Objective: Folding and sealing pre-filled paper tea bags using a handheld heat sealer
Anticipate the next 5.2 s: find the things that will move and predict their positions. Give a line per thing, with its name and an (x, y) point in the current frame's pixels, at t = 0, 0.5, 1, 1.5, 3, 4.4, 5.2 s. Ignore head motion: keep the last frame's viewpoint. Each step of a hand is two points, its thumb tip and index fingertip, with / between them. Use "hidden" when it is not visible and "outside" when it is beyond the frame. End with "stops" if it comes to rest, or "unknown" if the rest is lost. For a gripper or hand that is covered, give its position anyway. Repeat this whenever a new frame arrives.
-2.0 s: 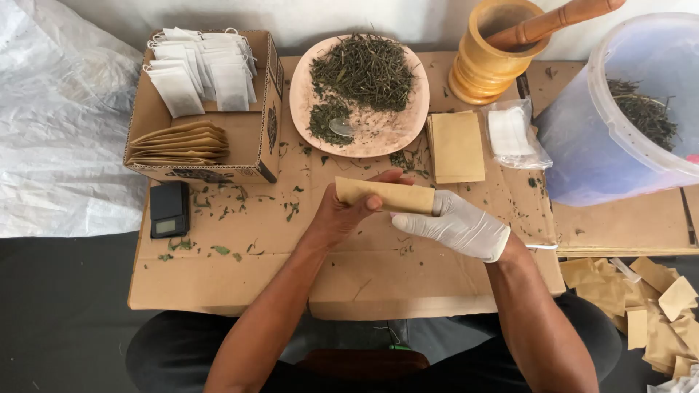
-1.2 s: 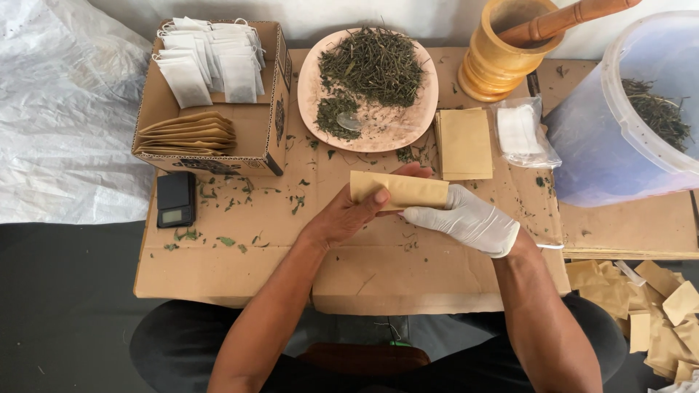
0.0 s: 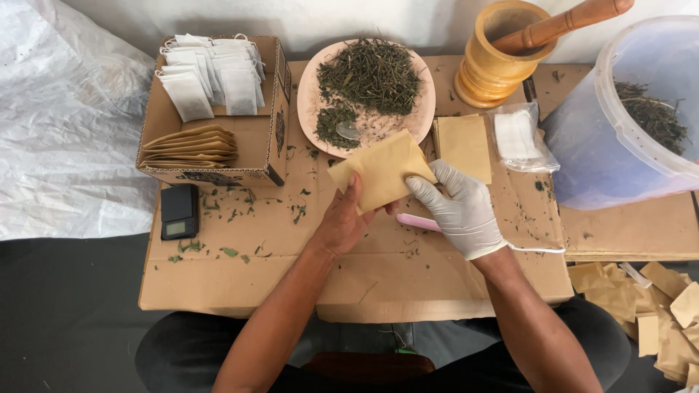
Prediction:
brown paper sachet: (383, 171) (395, 221) (394, 218) (398, 223) (382, 184) (388, 198) (385, 196)
pink handheld heat sealer: (421, 221) (421, 221) (421, 221) (421, 221) (440, 218) (397, 180) (393, 175)
left hand: (355, 171)/(385, 169) (402, 212)/(404, 195) (384, 187)/(387, 180) (386, 191)/(388, 184) (376, 191)/(373, 177) (381, 196)/(378, 183) (382, 196)/(380, 180)
right hand: (412, 197)/(421, 192) (412, 217)/(421, 215) (415, 195)/(413, 195) (410, 192)/(410, 188) (446, 234)/(458, 206) (405, 197)/(410, 164) (405, 195)/(412, 164)

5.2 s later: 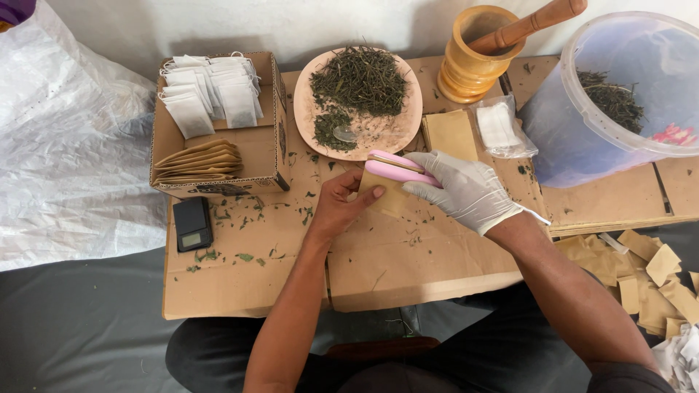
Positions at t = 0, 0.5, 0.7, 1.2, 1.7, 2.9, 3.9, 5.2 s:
pink handheld heat sealer: (407, 171) (406, 170) (407, 174) (404, 179) (395, 183) (403, 170) (401, 171) (417, 183)
left hand: (385, 191)/(382, 176) (384, 191)/(381, 180) (384, 193)/(381, 178) (379, 188)/(380, 170) (376, 189)/(375, 167) (376, 187)/(377, 174) (389, 200)/(389, 199) (392, 204)/(388, 197)
right hand: (406, 188)/(409, 159) (407, 186)/(409, 159) (409, 187)/(409, 161) (405, 191)/(400, 166) (397, 196)/(394, 172) (405, 180)/(405, 156) (405, 177)/(400, 155) (416, 178)/(404, 183)

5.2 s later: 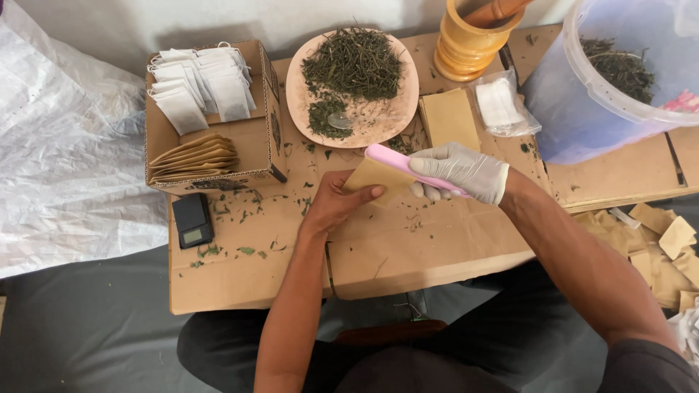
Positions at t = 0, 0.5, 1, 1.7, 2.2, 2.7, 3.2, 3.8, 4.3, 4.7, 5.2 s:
brown paper sachet: (379, 178) (379, 178) (384, 181) (384, 188) (384, 188) (383, 189) (382, 200) stops
pink handheld heat sealer: (412, 169) (412, 169) (408, 159) (405, 163) (405, 163) (405, 164) (402, 177) stops
left hand: (387, 191)/(383, 185) (387, 190)/(382, 185) (386, 191)/(379, 198) (392, 199)/(388, 202) (391, 195)/(390, 198) (390, 195)/(392, 198) (389, 197)/(391, 198) (387, 195)/(388, 197) (389, 193)/(391, 195) (385, 197)/(383, 202) (393, 192)/(393, 196)
right hand: (411, 164)/(400, 170) (412, 163)/(400, 165) (410, 161)/(404, 155) (405, 170)/(400, 160) (403, 173)/(399, 162) (396, 176)/(399, 156) (404, 188)/(400, 164) stops

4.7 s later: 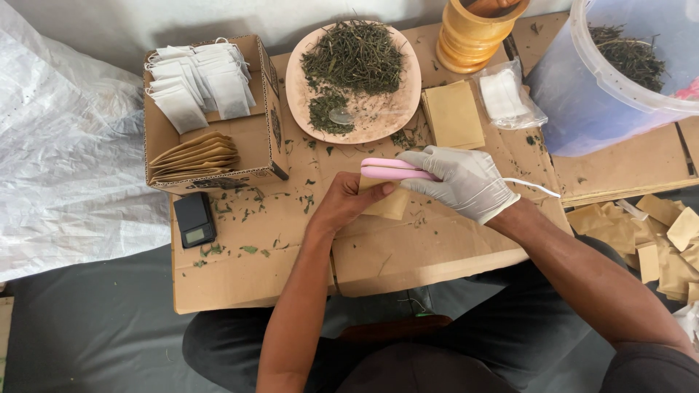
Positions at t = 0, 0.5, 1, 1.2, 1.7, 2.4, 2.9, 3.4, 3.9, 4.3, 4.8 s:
brown paper sachet: (386, 196) (386, 196) (385, 196) (386, 196) (385, 196) (385, 195) (386, 195) (385, 195) (385, 195) (384, 193) (376, 179)
pink handheld heat sealer: (403, 170) (402, 172) (401, 172) (402, 172) (401, 172) (400, 172) (401, 171) (401, 171) (401, 170) (402, 170) (435, 148)
left hand: (388, 190)/(387, 196) (397, 186)/(397, 190) (397, 186)/(383, 203) (399, 185)/(383, 204) (399, 183)/(380, 204) (400, 181)/(385, 201) (401, 181)/(384, 201) (398, 182)/(392, 195) (397, 183)/(389, 199) (399, 181)/(388, 198) (382, 177)/(377, 190)
right hand: (406, 182)/(403, 157) (407, 180)/(403, 158) (406, 180)/(404, 159) (406, 180)/(404, 159) (407, 180)/(403, 158) (406, 179)/(403, 159) (406, 180)/(405, 159) (406, 181)/(403, 157) (407, 182)/(402, 154) (407, 183)/(403, 152) (432, 169)/(431, 126)

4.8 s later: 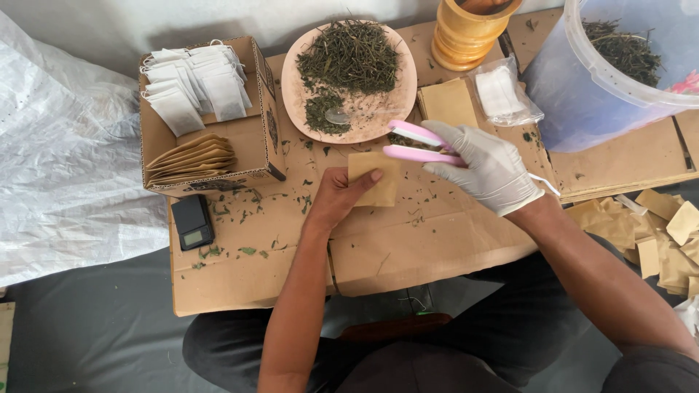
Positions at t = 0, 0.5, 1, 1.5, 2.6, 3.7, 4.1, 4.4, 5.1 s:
brown paper sachet: (372, 179) (362, 170) (357, 168) (355, 166) (356, 168) (371, 163) (389, 163) (398, 172) (293, 118)
pink handheld heat sealer: (430, 146) (444, 158) (438, 174) (436, 175) (427, 181) stops
left hand: (379, 176)/(374, 190) (366, 170)/(366, 179) (359, 165)/(360, 176) (359, 165)/(360, 175) (366, 158)/(371, 163) (363, 160)/(365, 160) (379, 156)/(380, 138) (387, 165)/(393, 157) (278, 119)/(283, 103)
right hand: (428, 168)/(426, 125) (440, 176)/(439, 141) (430, 187)/(428, 152) (429, 189)/(425, 149) (385, 182)/(391, 170) (404, 151)/(405, 150) (420, 149)/(424, 147) (410, 159)/(416, 157) (431, 156)/(428, 137)

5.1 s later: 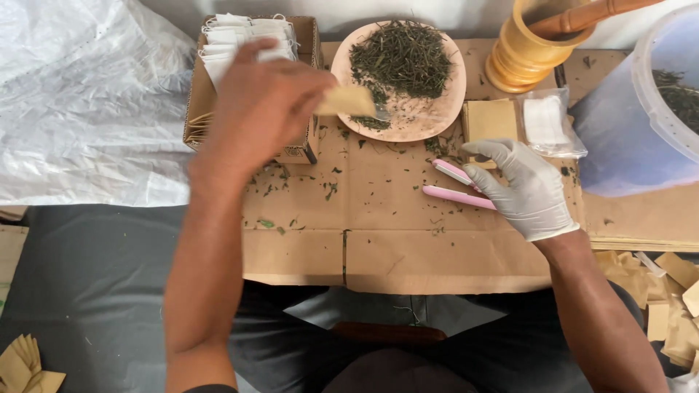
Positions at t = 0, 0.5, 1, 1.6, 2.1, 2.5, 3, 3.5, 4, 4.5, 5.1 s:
brown paper sachet: (345, 102) (236, 68) (247, 86) (245, 100) (242, 104) (241, 106) hidden hidden hidden hidden hidden
left hand: (330, 100)/(338, 85) (220, 54)/(223, 60) (233, 72)/(224, 84) (226, 91)/(232, 91) (221, 105)/(233, 105) (226, 92)/(249, 90) (262, 88)/(253, 107) (268, 96)/(250, 116) (268, 83)/(244, 111) (348, 131)/(354, 118) (386, 172)/(382, 177)
right hand: (470, 167)/(470, 147) (501, 185)/(503, 183) (510, 185)/(508, 180) (513, 188)/(508, 178) (507, 188)/(502, 180) (508, 189)/(501, 178) (506, 189)/(501, 181) (506, 190)/(501, 180) (506, 189)/(501, 181) (500, 186)/(496, 180) (477, 199)/(486, 180)

